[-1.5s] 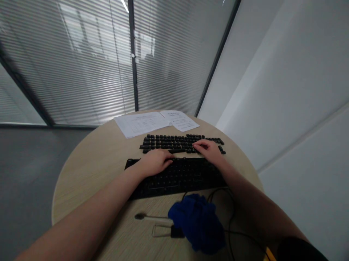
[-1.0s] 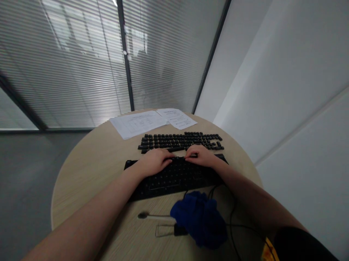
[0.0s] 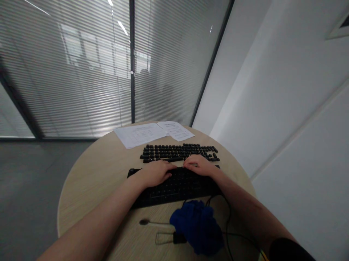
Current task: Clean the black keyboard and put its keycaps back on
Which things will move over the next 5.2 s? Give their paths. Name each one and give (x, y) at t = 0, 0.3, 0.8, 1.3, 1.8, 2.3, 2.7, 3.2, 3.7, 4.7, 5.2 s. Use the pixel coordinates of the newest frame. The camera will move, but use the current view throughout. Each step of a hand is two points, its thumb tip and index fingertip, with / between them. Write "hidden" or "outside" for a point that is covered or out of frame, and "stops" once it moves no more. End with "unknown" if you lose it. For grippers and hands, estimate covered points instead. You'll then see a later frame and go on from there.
black keycap: (185, 145) (185, 145) (184, 145) (183, 144) (190, 148) (188, 167) (187, 168) (189, 168) hidden hidden hidden
left hand: (170, 175)/(177, 169) (173, 175)/(176, 168) (172, 174)/(175, 164) (172, 174)/(175, 165) (171, 173)/(174, 164) (170, 172)/(174, 163) (170, 172)/(174, 163) (170, 172)/(173, 164) (169, 173)/(174, 168) (170, 174)/(174, 165) (170, 173)/(175, 166)
right hand: (185, 166)/(184, 169) (189, 147)/(188, 148) (186, 145)/(184, 144) (184, 144)/(183, 144) (190, 150)/(189, 149) (190, 168)/(188, 168) (189, 170)/(187, 171) (190, 163)/(188, 163) (190, 144)/(189, 144) (187, 141)/(186, 141) (186, 143)/(186, 143)

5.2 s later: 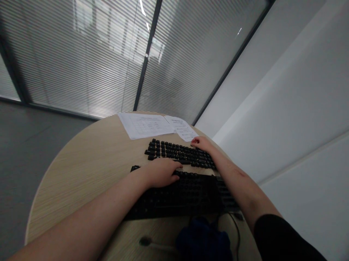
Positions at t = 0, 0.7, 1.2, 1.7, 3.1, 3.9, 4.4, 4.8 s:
black keycap: (192, 144) (200, 169) (200, 174) (198, 174) (198, 174) hidden hidden hidden
black keycap: hidden (199, 148) (199, 148) (199, 148) (199, 148) (197, 146) (206, 160) (203, 174)
right hand: (192, 145)/(192, 144) (202, 172)/(199, 170) (201, 176)/(197, 175) (200, 175)/(196, 175) (200, 169)/(198, 167) (198, 148)/(196, 147) (206, 160)/(202, 158) (205, 174)/(201, 173)

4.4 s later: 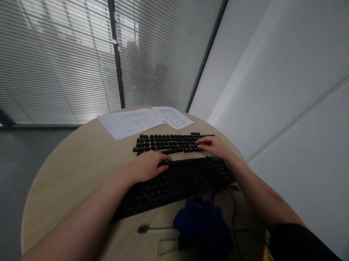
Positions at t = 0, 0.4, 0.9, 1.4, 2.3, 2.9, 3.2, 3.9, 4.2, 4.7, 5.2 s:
black keycap: (197, 144) (196, 158) (196, 158) (196, 158) hidden hidden hidden hidden hidden hidden hidden
black keycap: (193, 133) (193, 133) (193, 133) (193, 133) (189, 132) (202, 155) (200, 157) (200, 159) hidden hidden hidden
black keycap: hidden hidden hidden hidden hidden (197, 133) (197, 133) (197, 133) (197, 133) (194, 132) (195, 125)
right hand: (197, 144)/(194, 143) (198, 158)/(194, 157) (198, 159)/(193, 160) (197, 157)/(194, 158) (191, 131)/(188, 131) (205, 157)/(201, 155) (204, 158)/(199, 157) (203, 158)/(199, 158) (201, 134)/(197, 134) (196, 133)/(193, 132) (195, 128)/(194, 127)

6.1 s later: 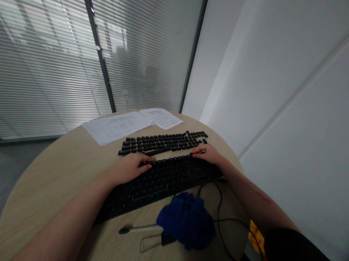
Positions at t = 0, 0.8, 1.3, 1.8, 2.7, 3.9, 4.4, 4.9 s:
right hand: (192, 156)/(191, 154) (194, 155)/(193, 152) (193, 157)/(193, 156) (192, 158)/(191, 159) (187, 134)/(186, 133) (188, 133)/(185, 129) (187, 133)/(185, 132) (186, 134)/(185, 134)

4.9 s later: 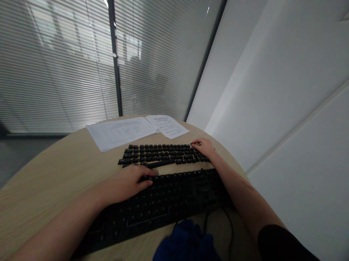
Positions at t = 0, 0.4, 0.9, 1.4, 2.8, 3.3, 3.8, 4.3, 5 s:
black keycap: (192, 146) (192, 146) (192, 146) (193, 144) (194, 143) (193, 142) (202, 154) (202, 167) (202, 169)
right hand: (192, 145)/(191, 145) (192, 145)/(191, 145) (191, 146)/(191, 145) (194, 143)/(192, 144) (197, 140)/(196, 140) (192, 141)/(193, 141) (201, 152)/(200, 150) (203, 165)/(200, 164) (203, 168)/(201, 169)

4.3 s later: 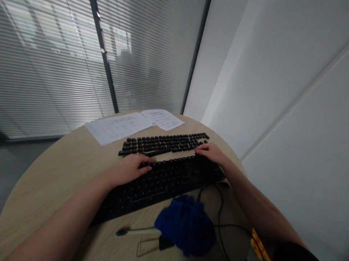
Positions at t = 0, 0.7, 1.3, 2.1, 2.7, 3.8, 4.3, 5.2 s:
left hand: (151, 167)/(155, 163) (151, 167)/(155, 163) (151, 166)/(156, 163) (151, 166)/(156, 163) (151, 167)/(156, 163) (157, 170)/(161, 166) (122, 140)/(126, 140) (129, 142)/(128, 139)
right hand: (196, 151)/(194, 151) (196, 154)/(195, 155) (196, 154)/(195, 156) (199, 157)/(196, 154) (198, 158)/(195, 156) (196, 153)/(193, 152) (187, 158)/(183, 160) (187, 159)/(183, 162)

